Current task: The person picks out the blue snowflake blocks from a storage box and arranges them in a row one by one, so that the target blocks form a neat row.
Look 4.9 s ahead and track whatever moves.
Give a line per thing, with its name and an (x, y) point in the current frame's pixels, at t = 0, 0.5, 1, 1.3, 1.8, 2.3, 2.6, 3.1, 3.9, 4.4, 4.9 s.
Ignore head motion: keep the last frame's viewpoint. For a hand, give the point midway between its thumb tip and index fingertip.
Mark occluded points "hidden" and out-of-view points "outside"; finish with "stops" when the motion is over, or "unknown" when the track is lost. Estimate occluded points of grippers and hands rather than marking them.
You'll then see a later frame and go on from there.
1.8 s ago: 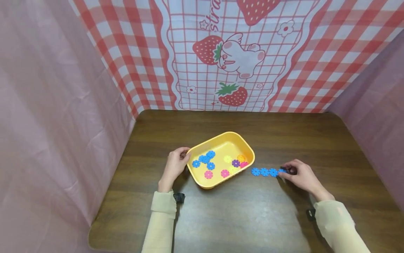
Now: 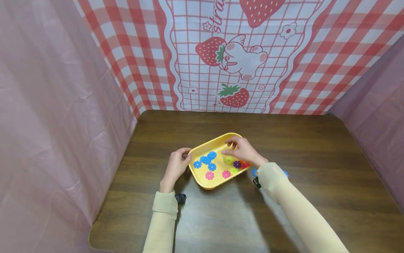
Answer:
blue snowflake block: (213, 155) (213, 155) (212, 155) (212, 155) (212, 154) (214, 153) (216, 150) (226, 146) (252, 146) (266, 149) (279, 153)
right hand: (228, 148) (219, 152) (216, 155) (215, 155) (214, 155) (217, 154) (218, 151) (228, 147) (254, 146) (268, 150) (281, 154)

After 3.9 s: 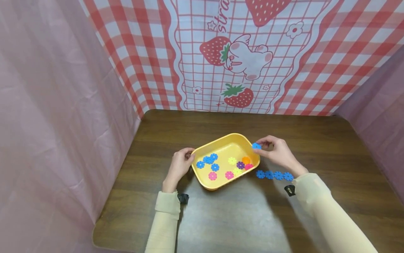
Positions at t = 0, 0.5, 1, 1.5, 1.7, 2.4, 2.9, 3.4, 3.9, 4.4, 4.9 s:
blue snowflake block: (256, 147) (270, 150) (283, 155) (292, 162) (294, 167) (297, 175) stops
right hand: (258, 147) (272, 151) (285, 155) (294, 162) (296, 166) (299, 174) (299, 175) (299, 175) (289, 160) (266, 153) (243, 156)

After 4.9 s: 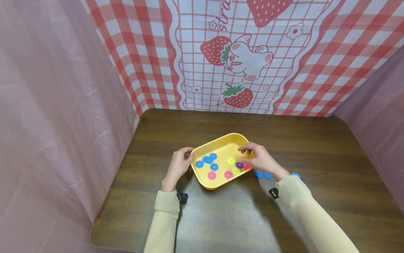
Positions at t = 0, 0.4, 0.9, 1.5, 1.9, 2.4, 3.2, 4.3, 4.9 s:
blue snowflake block: (214, 167) (214, 167) (214, 167) (214, 167) (214, 168) (215, 169) (216, 158) (254, 151) (275, 152)
right hand: (242, 155) (229, 159) (220, 165) (216, 169) (215, 169) (216, 169) (219, 160) (256, 152) (277, 154)

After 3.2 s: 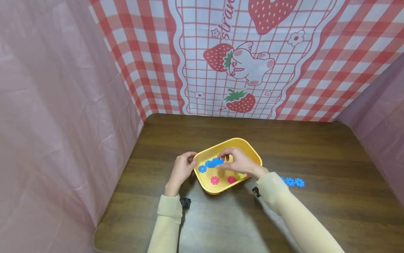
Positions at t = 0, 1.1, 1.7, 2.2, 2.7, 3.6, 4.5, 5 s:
blue snowflake block: (219, 162) (256, 156) (278, 157) (294, 164) (303, 172) (309, 182) stops
right hand: (221, 164) (258, 157) (280, 158) (295, 165) (304, 173) (310, 181) (312, 178) (306, 169)

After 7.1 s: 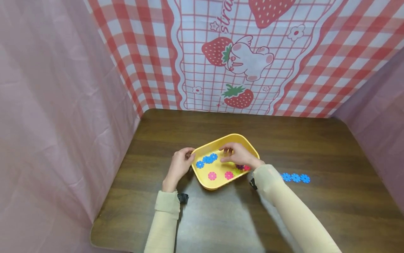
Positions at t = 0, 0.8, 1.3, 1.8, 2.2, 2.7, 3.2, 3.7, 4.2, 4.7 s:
blue snowflake block: (210, 160) (210, 161) (210, 160) (212, 157) (213, 154) (218, 152) (230, 153) (245, 152) (257, 154) (273, 155)
right hand: (224, 155) (213, 160) (212, 160) (214, 158) (215, 156) (221, 154) (233, 155) (247, 154) (260, 155) (275, 157)

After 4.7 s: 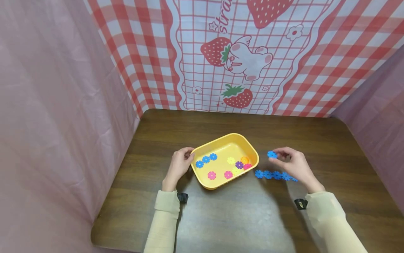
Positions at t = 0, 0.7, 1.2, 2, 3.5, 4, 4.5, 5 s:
blue snowflake block: (272, 155) (291, 160) (305, 166) (313, 176) stops
right hand: (274, 156) (293, 161) (308, 166) (316, 175) (316, 166) (295, 150) (264, 143) (241, 145)

